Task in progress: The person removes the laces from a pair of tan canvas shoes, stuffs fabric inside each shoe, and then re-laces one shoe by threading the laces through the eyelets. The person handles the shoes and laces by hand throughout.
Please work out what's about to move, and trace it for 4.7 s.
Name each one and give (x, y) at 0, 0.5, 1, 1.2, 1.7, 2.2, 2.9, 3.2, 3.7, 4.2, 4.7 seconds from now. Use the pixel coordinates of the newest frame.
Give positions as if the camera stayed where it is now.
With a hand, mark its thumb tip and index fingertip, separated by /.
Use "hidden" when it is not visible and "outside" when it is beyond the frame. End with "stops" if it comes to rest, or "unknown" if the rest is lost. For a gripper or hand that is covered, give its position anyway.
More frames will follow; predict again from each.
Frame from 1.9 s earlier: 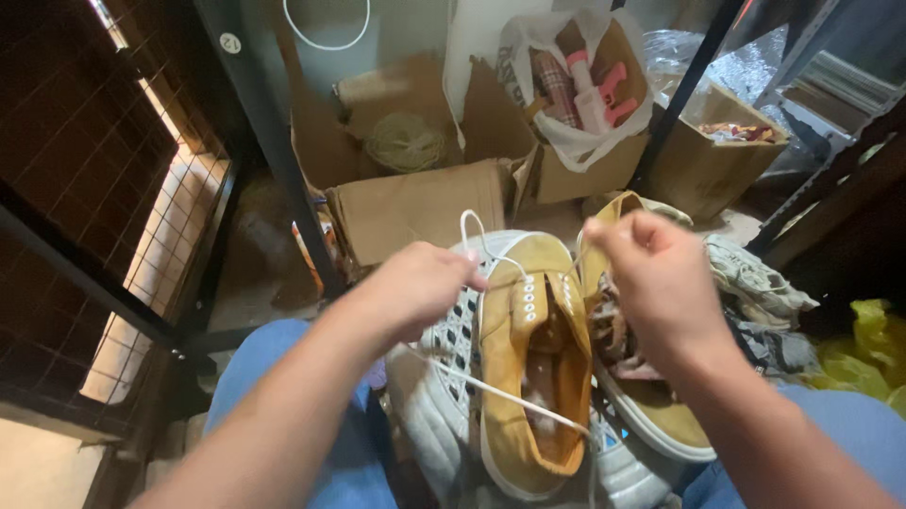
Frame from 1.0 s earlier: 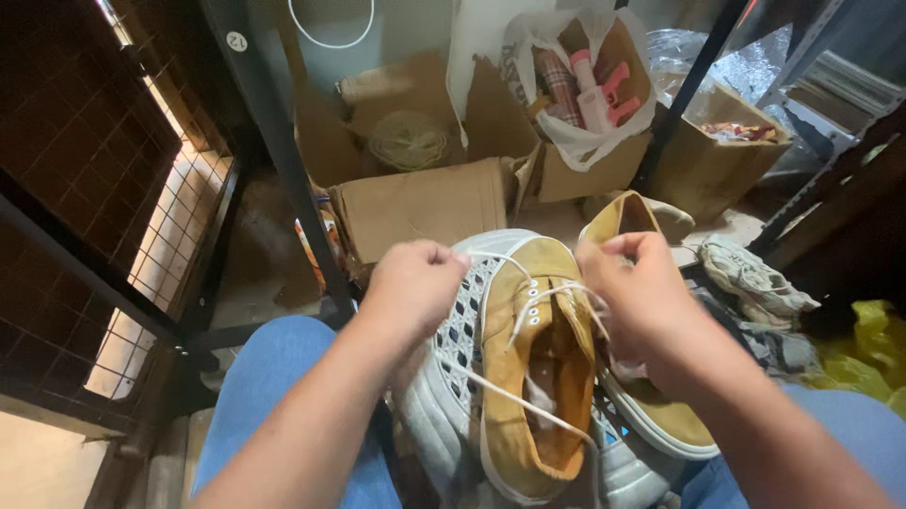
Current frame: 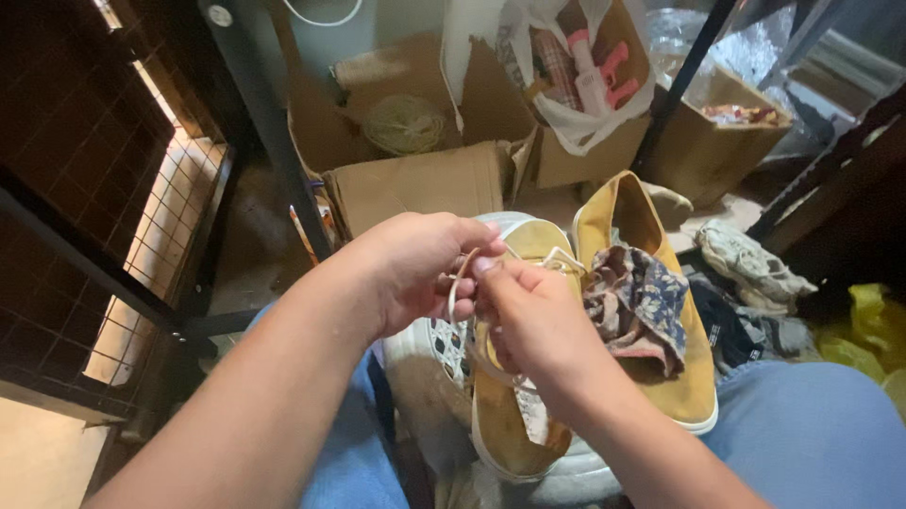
white shoelace: (464, 290) (476, 321) (463, 337) (511, 292) (582, 358) (591, 264) (488, 357) (490, 416) (539, 390) (426, 330) outside
left hand: (491, 238)/(491, 257) (475, 286)/(475, 278) (456, 282)/(469, 290) (485, 280)/(485, 208) (512, 237)/(555, 278) (540, 210)/(606, 276) (183, 269)/(290, 366) unknown
right hand: (485, 261)/(472, 298) (496, 281)/(479, 292) (539, 271)/(510, 282) (532, 283)/(505, 304) (657, 228)/(596, 255) (684, 176)/(643, 168) (581, 267)/(546, 264) (566, 274)/(576, 280) (580, 286)/(555, 266) (622, 286)/(594, 329) (458, 502)/(487, 341)

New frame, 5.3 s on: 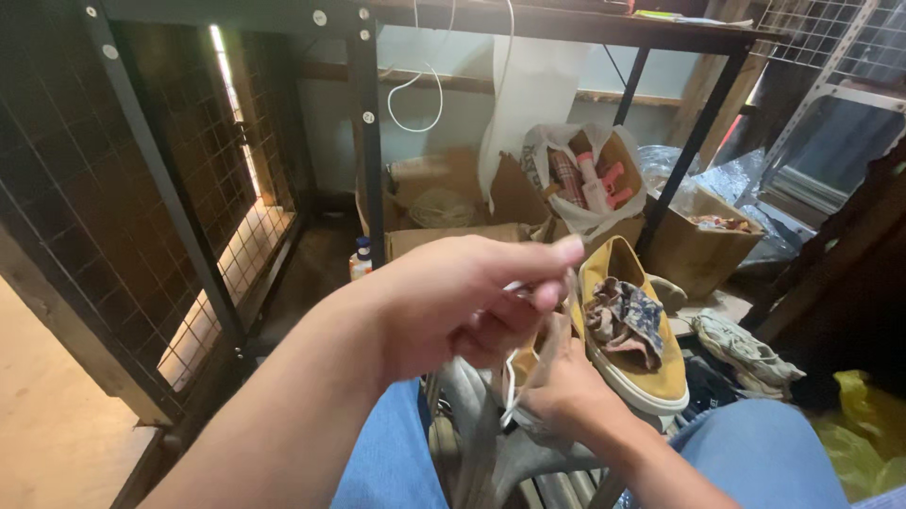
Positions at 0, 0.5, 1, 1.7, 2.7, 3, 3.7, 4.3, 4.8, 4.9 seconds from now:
white shoelace: (545, 314) (504, 316) (496, 362) (519, 344) (522, 343) (518, 352) (551, 345) (561, 347) (557, 330) (558, 337)
tan canvas shoe with white eyelets: (538, 361) (548, 340) (550, 320) (550, 320) (550, 320) (550, 320) (550, 320) (550, 320) (548, 299) (548, 303)
left hand: (559, 250)/(518, 303) (519, 234)/(505, 286) (533, 291)/(528, 324) (506, 346)/(502, 363) (516, 377)/(481, 347) (534, 385)/(515, 400) (522, 310)/(518, 308) (509, 318)/(512, 305) (530, 291)/(532, 272) (534, 288)/(534, 274)
right hand: (507, 387)/(533, 319) (514, 374)/(549, 302) (515, 409)/(488, 408) (584, 280)/(578, 302) (518, 364)/(524, 366) (540, 327)/(545, 342) (590, 276)/(605, 283) (625, 293)/(635, 293) (557, 305)/(579, 290) (572, 309)/(580, 299)

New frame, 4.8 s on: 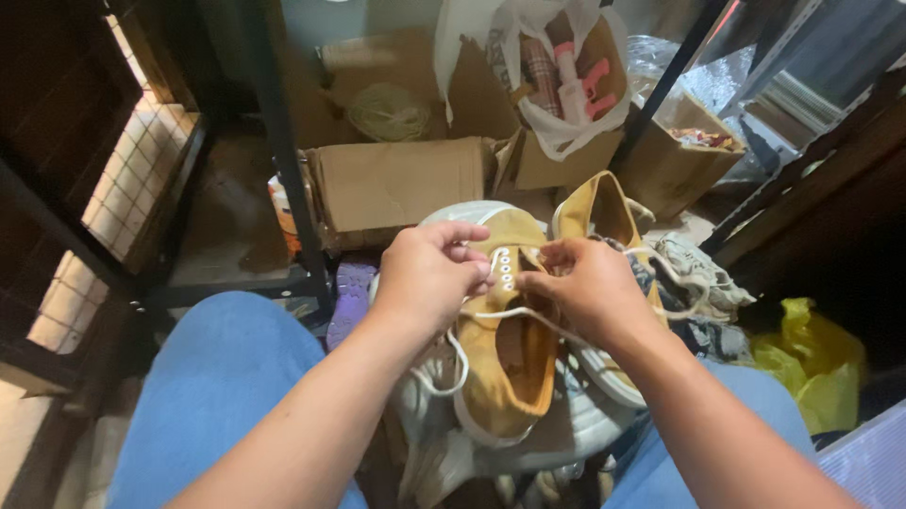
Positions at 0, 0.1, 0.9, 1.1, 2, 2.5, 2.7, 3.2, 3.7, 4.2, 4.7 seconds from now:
white shoelace: (517, 312) (517, 319) (556, 339) (556, 332) (596, 289) (552, 336) (564, 326) (587, 300) (565, 279) (555, 291) (554, 283)
tan canvas shoe with white eyelets: (507, 328) (507, 326) (542, 316) (540, 309) (548, 306) (543, 322) (541, 324) (549, 326) (546, 324) (533, 327) (538, 320)
left hand: (483, 265)/(487, 236) (489, 260)/(489, 238) (527, 259)/(528, 230) (525, 258)/(519, 234) (522, 293)/(511, 259) (512, 297)/(478, 262) (503, 299)/(475, 259) (515, 305)/(500, 276) (547, 271)/(552, 251) (543, 300)/(539, 288) (515, 268)/(521, 286)
right hand: (518, 279)/(546, 255) (536, 282)/(546, 264) (561, 286)/(545, 279) (562, 283)/(546, 275) (685, 205)/(688, 209) (539, 276)/(543, 259) (563, 261)/(565, 262) (612, 253)/(605, 262) (554, 281)/(556, 300) (538, 305)/(556, 307) (533, 302)/(543, 313)

